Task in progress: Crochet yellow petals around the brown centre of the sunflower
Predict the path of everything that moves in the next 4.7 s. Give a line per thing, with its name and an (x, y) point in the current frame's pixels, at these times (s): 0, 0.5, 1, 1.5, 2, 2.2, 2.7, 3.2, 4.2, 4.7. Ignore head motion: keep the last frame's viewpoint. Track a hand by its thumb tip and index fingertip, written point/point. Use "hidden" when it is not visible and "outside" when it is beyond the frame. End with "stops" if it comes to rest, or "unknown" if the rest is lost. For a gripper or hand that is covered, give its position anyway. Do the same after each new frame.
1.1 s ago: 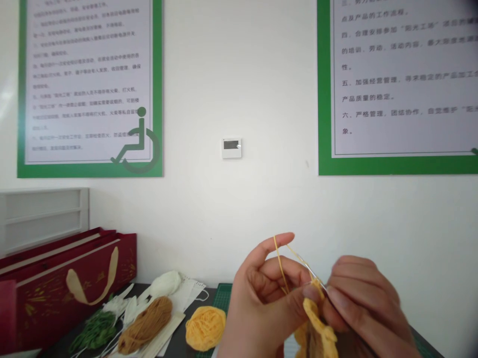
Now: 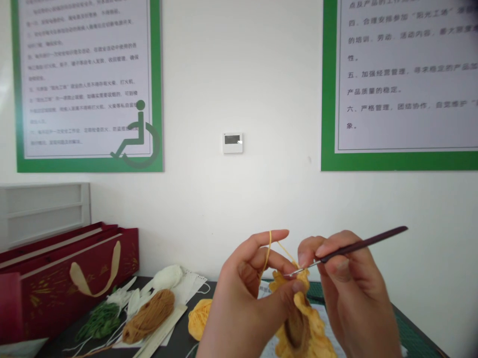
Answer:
crochet hook with dark handle: (347, 250) (380, 254) (366, 324) (357, 304) (383, 290) (357, 248) (353, 306) (359, 252) (341, 240) outside
crocheted sunflower: (299, 322) (293, 322) (299, 321) (303, 316) (291, 307) (289, 312) (303, 310) (296, 327) (282, 285) outside
left hand: (306, 284)/(289, 235) (308, 279)/(289, 242) (307, 274)/(283, 237) (319, 275)/(285, 233) (295, 260)/(274, 223) (298, 265)/(282, 229) (306, 265)/(284, 228) (329, 297)/(306, 247) (291, 244)/(281, 224) outside/(299, 314)
right hand: (335, 256)/(323, 260) (351, 266)/(336, 262) (313, 300)/(309, 292) (311, 277)/(320, 283) (324, 266)/(320, 268) (334, 244)/(326, 262) (309, 272)/(307, 273) (355, 248)/(341, 262) (311, 239)/(307, 243) (356, 357)/(348, 357)

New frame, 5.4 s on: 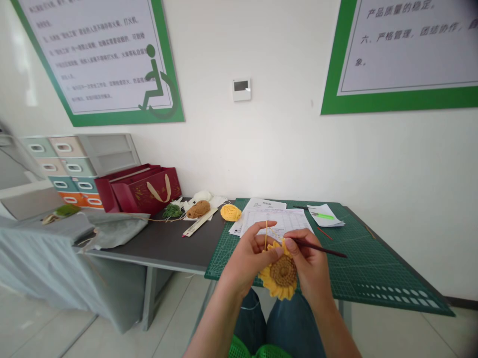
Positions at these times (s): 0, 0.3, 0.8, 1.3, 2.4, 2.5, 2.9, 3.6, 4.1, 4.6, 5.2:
crochet hook with dark handle: (314, 247) (317, 262) (316, 270) (316, 265) (339, 320) (335, 337) (328, 332) (334, 265) (337, 260) (351, 272) (367, 295)
crocheted sunflower: (282, 271) (280, 285) (281, 299) (280, 292) (278, 308) (284, 320) (279, 314) (288, 318) (297, 315) (295, 293) (299, 276)
left hand: (291, 253)/(277, 225) (296, 281)/(272, 232) (274, 268)/(262, 233) (262, 224)/(261, 215) (294, 294)/(272, 241) (300, 299)/(275, 242) (299, 299)/(280, 242) (302, 298)/(290, 256) (293, 262)/(305, 256) (305, 278)/(309, 251) (290, 284)/(298, 249)
right hand: (286, 238)/(287, 240) (283, 253)/(285, 254) (285, 261)/(286, 262) (286, 256)/(287, 258) (299, 276)/(304, 278) (302, 280)/(307, 283) (299, 281)/(304, 282) (325, 267)/(317, 271) (326, 264)/(319, 269) (311, 267)/(308, 269) (319, 267)/(319, 268)

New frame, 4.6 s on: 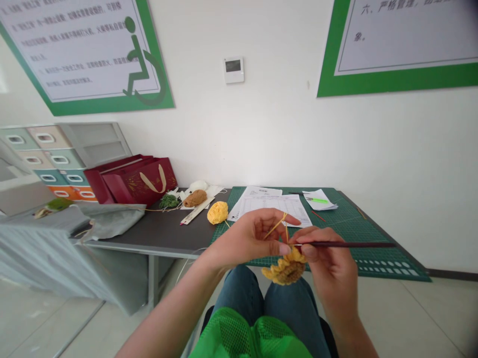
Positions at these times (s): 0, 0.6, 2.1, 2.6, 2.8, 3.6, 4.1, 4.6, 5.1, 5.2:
crochet hook with dark handle: (340, 245) (354, 264) (324, 245) (332, 254) (326, 253) (332, 247) (342, 244) (329, 236) (301, 234) (300, 232)
crocheted sunflower: (287, 266) (291, 252) (272, 290) (274, 296) (273, 298) (271, 297) (266, 282) (270, 240) (272, 232) (272, 230)
left hand: (296, 252)/(300, 229) (283, 260)/(290, 227) (296, 268)/(277, 231) (297, 268)/(278, 231) (297, 269)/(277, 231) (296, 274)/(283, 238) (289, 260)/(280, 233) (290, 220)/(272, 196) (285, 207)/(271, 192) (284, 208)/(273, 191)
right hand: (303, 243)/(299, 244) (310, 243)/(310, 243) (299, 249)/(296, 252) (292, 257)/(300, 255) (294, 257)/(301, 255) (325, 251)/(314, 255) (309, 249)/(301, 252) (290, 222)/(289, 221) (287, 218)/(281, 219) (287, 217)/(281, 217)

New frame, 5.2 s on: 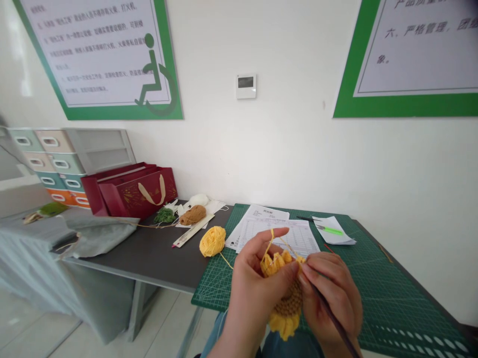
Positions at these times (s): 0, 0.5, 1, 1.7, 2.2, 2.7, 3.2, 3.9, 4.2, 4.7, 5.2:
crochet hook with dark handle: (326, 304) (342, 257) (337, 231) (316, 154) (305, 158) (303, 158) (296, 159) (308, 159) (311, 165) (304, 183) (324, 157)
crocheted sunflower: (285, 293) (280, 295) (287, 256) (287, 182) (280, 184) (282, 187) (280, 189) (275, 184) (273, 183) (279, 189) (272, 187)
left hand: (303, 262)/(288, 232) (303, 273)/(295, 252) (307, 234)/(294, 225) (288, 158)/(289, 155) (288, 172)/(279, 161) (286, 166)/(283, 161) (288, 173)/(278, 163) (287, 163)/(280, 151) (285, 162)/(275, 148) (294, 166)/(282, 156) (290, 171)/(284, 161)
right hand: (305, 271)/(299, 274) (329, 254)/(325, 265) (316, 225)/(313, 225) (304, 154)/(303, 158) (295, 158)/(294, 163) (296, 158)/(295, 162) (293, 158)/(290, 164) (296, 159)/(294, 162) (284, 166)/(288, 164) (293, 176)/(295, 168) (312, 162)/(309, 164)

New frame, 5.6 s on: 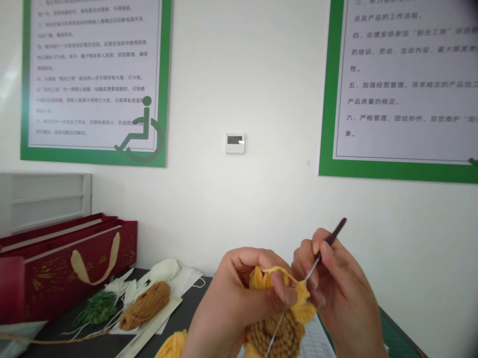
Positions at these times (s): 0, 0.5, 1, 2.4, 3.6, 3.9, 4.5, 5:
crochet hook with dark handle: (324, 250) (332, 252) (327, 257) (373, 268) (336, 332) (312, 296) (325, 245) (338, 310)
crocheted sunflower: (276, 323) (274, 309) (281, 322) (271, 316) (274, 316) (277, 303) (275, 302) (291, 314)
left hand: (308, 294)/(287, 301) (296, 274)/(266, 273) (311, 288)/(265, 270) (295, 284)/(282, 244) (304, 285)/(282, 236) (304, 269)/(275, 229) (300, 272)/(278, 229) (316, 284)/(292, 232)
right hand: (319, 243)/(315, 260) (300, 254)/(301, 254) (313, 262)/(308, 261) (328, 274)/(322, 273) (299, 297)/(290, 294) (300, 276)/(292, 283) (314, 242)/(312, 260) (312, 280)/(311, 292)

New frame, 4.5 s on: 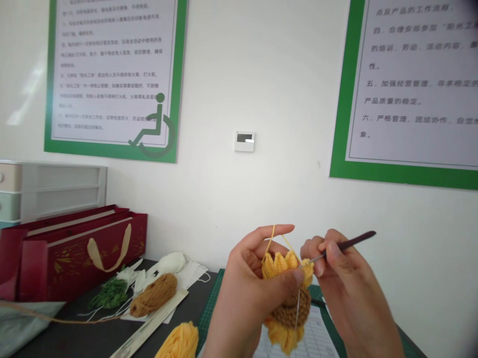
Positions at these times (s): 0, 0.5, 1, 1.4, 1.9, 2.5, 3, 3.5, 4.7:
crochet hook with dark handle: (341, 248) (356, 314) (348, 257) (379, 304) (355, 256) (382, 291) (358, 253) (401, 291) (351, 310)
crocheted sunflower: (288, 300) (305, 315) (297, 321) (295, 305) (295, 320) (303, 318) (288, 316) (283, 309) (297, 304)
left hand: (316, 273)/(291, 228) (334, 285)/(305, 232) (327, 301)/(310, 253) (325, 279)/(304, 236) (330, 301)/(312, 261) (320, 295)/(273, 267) (316, 296)/(277, 272) (303, 283)/(275, 266) (308, 275)/(276, 271)
right hand: (330, 244)/(326, 262) (327, 282)/(327, 294) (351, 247)/(342, 267) (324, 276)/(331, 281) (354, 246)/(346, 270) (331, 274)/(331, 275) (349, 263)/(337, 261) (333, 285)/(324, 282) (309, 273)/(307, 276)

